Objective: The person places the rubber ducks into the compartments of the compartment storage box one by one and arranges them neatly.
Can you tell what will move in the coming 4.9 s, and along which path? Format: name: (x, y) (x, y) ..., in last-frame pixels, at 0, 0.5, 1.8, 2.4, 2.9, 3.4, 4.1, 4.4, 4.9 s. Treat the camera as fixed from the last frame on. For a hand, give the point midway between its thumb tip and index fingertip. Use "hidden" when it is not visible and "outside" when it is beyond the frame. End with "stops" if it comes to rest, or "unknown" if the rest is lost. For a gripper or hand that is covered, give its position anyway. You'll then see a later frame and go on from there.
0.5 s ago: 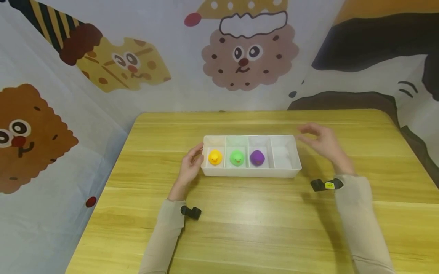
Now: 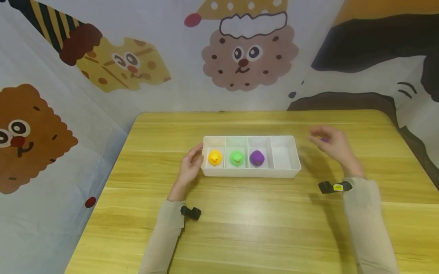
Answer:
purple rubber duck: (327, 142) (327, 143) (325, 144) (322, 147) (319, 146) (312, 143) (296, 142) (287, 147) (281, 153)
right hand: (312, 134) (323, 135) (330, 142) (327, 144) (324, 143) (316, 141) (301, 141) (292, 147) (283, 154)

